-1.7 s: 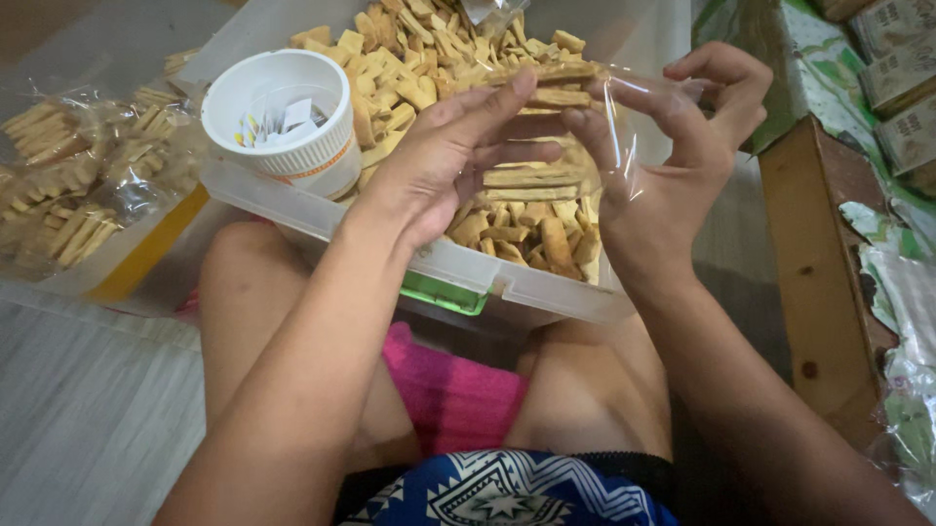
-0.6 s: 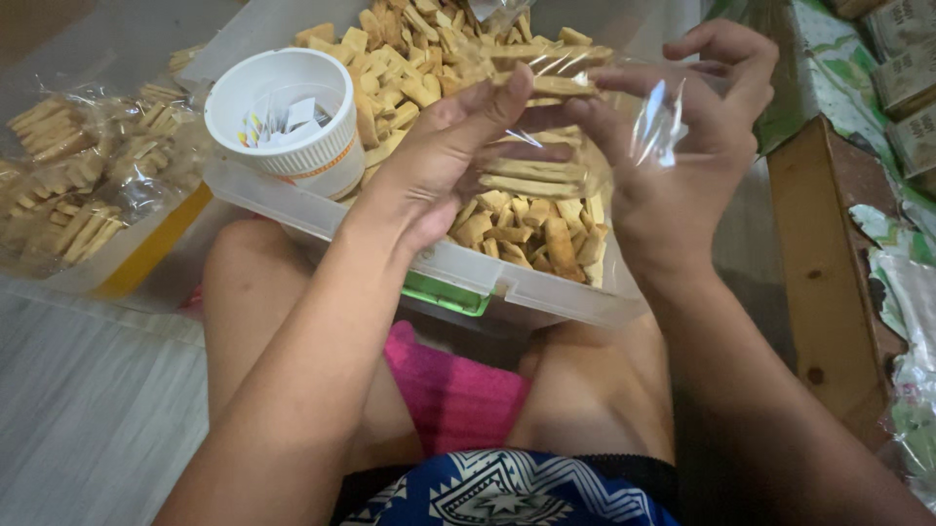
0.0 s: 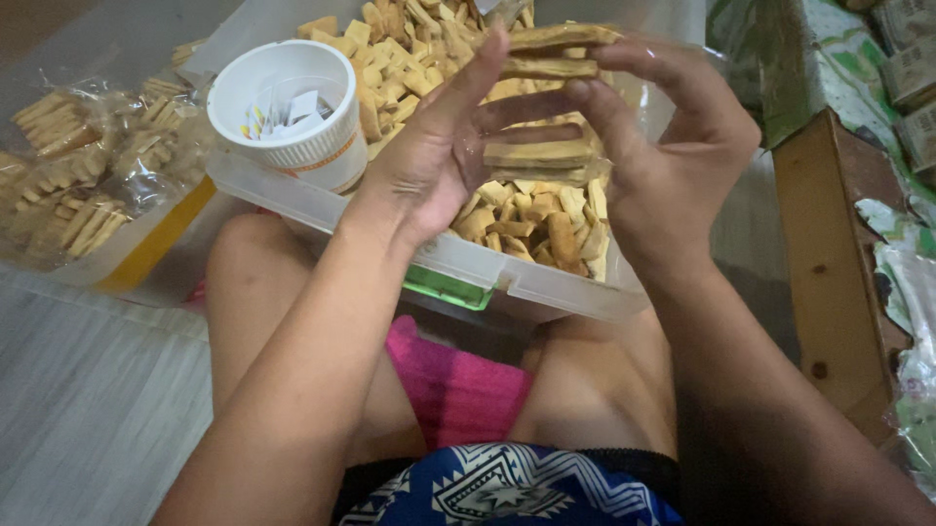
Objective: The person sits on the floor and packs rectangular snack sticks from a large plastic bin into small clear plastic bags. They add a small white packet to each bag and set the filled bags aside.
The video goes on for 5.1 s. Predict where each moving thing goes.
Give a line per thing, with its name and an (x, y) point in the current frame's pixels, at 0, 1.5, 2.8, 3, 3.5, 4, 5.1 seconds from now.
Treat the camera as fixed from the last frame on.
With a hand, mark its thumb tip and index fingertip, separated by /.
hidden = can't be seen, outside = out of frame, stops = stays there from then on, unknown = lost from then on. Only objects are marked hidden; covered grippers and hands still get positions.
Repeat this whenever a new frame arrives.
clear plastic bag of snack sticks: (563, 102) (536, 95) (523, 86) (527, 81) (552, 107) (547, 112) (522, 82)
rectangular snack stick: hidden hidden (576, 166) (721, 49) (575, 105) (539, 115) hidden
left hand: (484, 47)/(558, 57) (487, 65)/(517, 67) (466, 51)/(492, 58) (466, 40)/(491, 54) (508, 66)/(534, 84) (515, 76)/(533, 90) (468, 49)/(490, 52)
right hand: (579, 90)/(603, 60) (548, 211)/(559, 190) (576, 173)/(571, 148) (759, 76)/(754, 53) (616, 136)/(625, 88) (578, 135)/(577, 92) (593, 116)/(586, 100)

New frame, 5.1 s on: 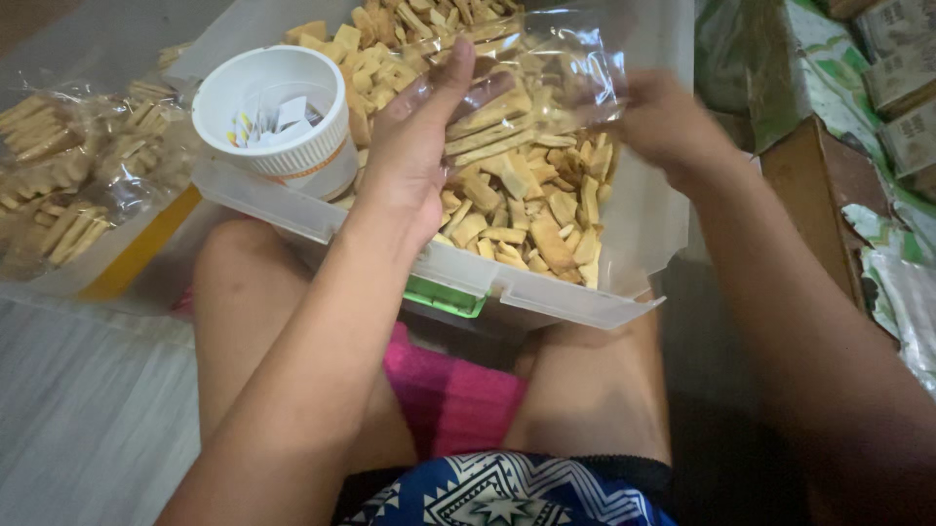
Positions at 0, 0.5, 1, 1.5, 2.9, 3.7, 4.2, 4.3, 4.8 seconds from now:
clear plastic bag of snack sticks: (515, 88) (515, 86) (506, 78) (508, 80) (531, 108) (528, 113) (515, 87) stops
rectangular snack stick: hidden hidden hidden hidden (621, 84) (510, 121) hidden hidden hidden
left hand: (461, 55)/(482, 58) (462, 54)/(487, 64) (448, 33)/(469, 52) (449, 39)/(471, 52) (487, 59)/(514, 71) (495, 67)/(514, 81) (471, 39)/(487, 61) (470, 45)/(480, 63) (466, 50)/(494, 67)
right hand: (584, 121)/(577, 105) (545, 173)/(538, 141) (572, 157)/(565, 125) (494, 146)/(497, 141) (642, 99)/(656, 74) (539, 133)/(555, 93) (538, 76)/(536, 57) (504, 121)/(495, 75) (584, 52)/(591, 30)

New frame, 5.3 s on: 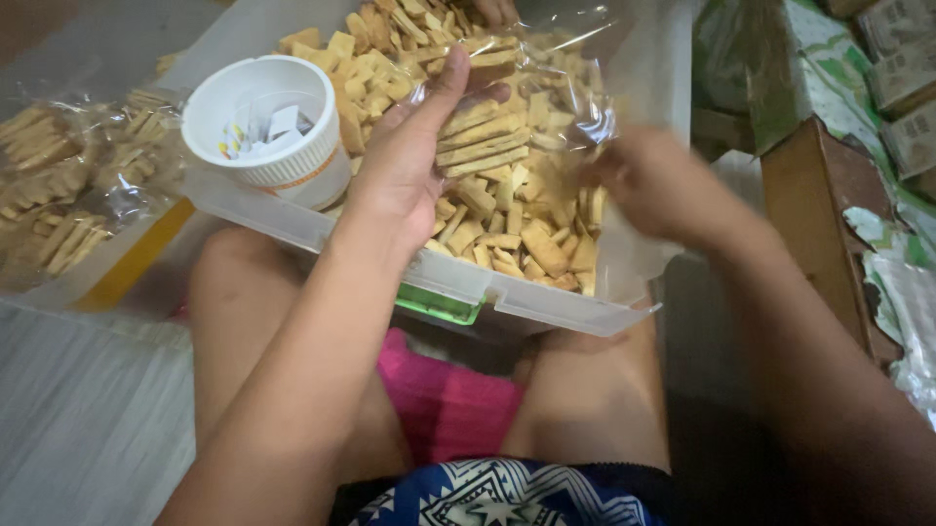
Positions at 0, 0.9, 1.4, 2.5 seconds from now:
clear plastic bag of snack sticks: (509, 99) (522, 116) (519, 125) (521, 116)
small handful of snack sticks: hidden (720, 118) (605, 137) (665, 162)
left hand: (456, 59)/(483, 67) (481, 73)/(507, 88) (495, 89)/(516, 102) (480, 78)/(504, 93)
right hand: (595, 174)/(576, 167) (645, 121)/(656, 120) (546, 147)/(540, 139) (663, 104)/(633, 140)

